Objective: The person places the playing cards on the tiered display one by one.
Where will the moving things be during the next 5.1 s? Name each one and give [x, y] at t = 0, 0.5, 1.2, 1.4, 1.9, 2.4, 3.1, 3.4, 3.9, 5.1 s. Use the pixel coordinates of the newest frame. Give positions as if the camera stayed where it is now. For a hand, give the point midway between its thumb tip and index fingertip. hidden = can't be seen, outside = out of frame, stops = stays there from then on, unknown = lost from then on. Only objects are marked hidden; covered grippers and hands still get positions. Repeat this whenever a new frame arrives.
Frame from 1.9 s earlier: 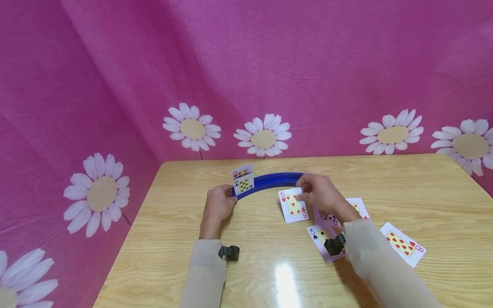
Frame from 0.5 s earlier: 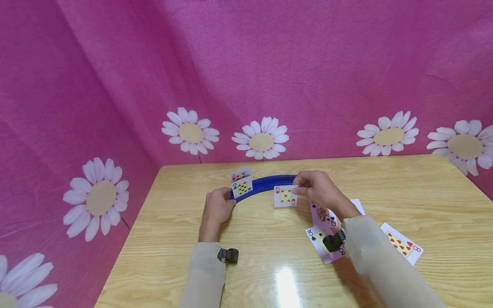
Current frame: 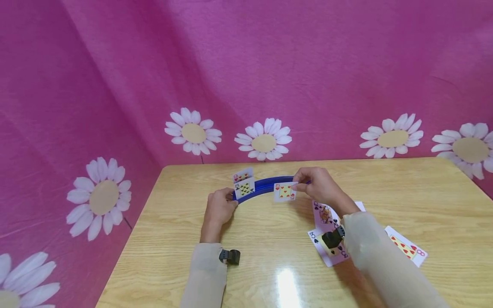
five of hearts card: [285, 192] [282, 185] [277, 177] [274, 175] [270, 173] stops
right hand: [294, 185] [292, 179] [286, 172] [284, 170] [279, 167] unknown

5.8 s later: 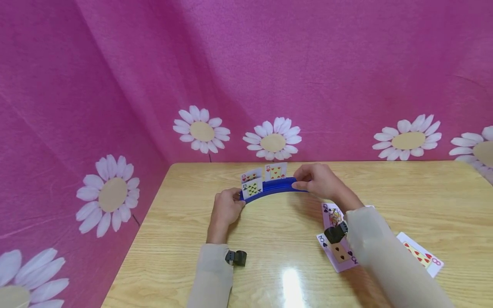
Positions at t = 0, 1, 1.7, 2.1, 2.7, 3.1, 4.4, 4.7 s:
right hand: [295, 181] [309, 197] [316, 205] [321, 209] [328, 220] [330, 224] [334, 232] [334, 232]

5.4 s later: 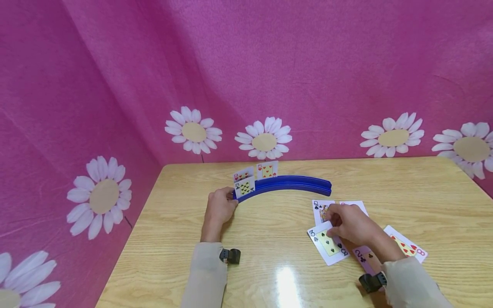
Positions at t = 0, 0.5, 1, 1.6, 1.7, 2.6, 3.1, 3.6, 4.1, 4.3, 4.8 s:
three of spades card: [327, 243] [325, 239] [320, 231] [317, 224] [316, 222] [311, 209] [306, 203] [299, 197] [293, 192] [290, 190] [285, 187]
right hand: [325, 224] [324, 219] [325, 215] [325, 211] [325, 210] [322, 202] [316, 197] [309, 191] [302, 185] [300, 185] [294, 182]

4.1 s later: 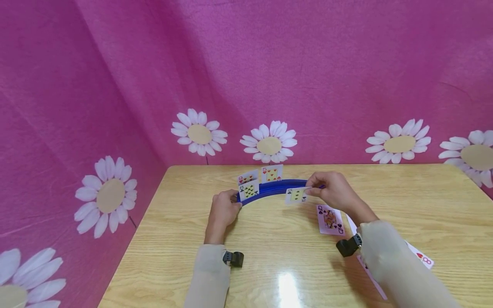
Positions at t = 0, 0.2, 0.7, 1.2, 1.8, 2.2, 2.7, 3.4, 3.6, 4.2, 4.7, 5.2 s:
three of spades card: [297, 196] [295, 194] [289, 191] [284, 188] [277, 184] [275, 183] stops
right hand: [307, 189] [305, 188] [299, 185] [294, 182] [287, 179] [285, 178] [284, 179] [282, 181] [282, 180] [286, 175] [295, 178] [307, 183]

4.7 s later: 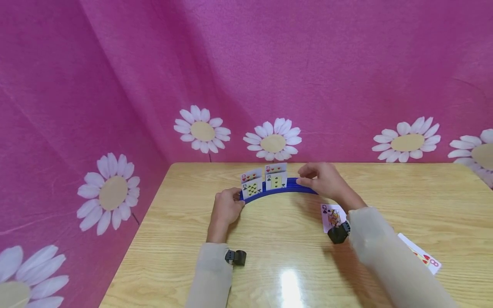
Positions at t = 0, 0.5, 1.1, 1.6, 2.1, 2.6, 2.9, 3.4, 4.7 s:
right hand: [299, 176] [311, 182] [325, 190] [334, 196] [343, 206] [353, 217] [354, 221] [363, 228] [379, 251]

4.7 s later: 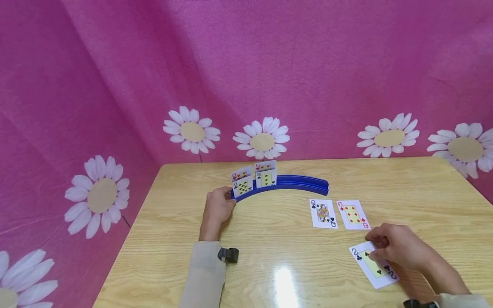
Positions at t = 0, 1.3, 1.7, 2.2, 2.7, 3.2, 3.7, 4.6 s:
two of clubs card: [374, 264] [371, 260] [367, 252] [360, 243] [356, 230] [351, 224] [345, 214] [331, 198]
right hand: [365, 242] [367, 239] [365, 232] [363, 227] [361, 220] [358, 215] [354, 206] [339, 193]

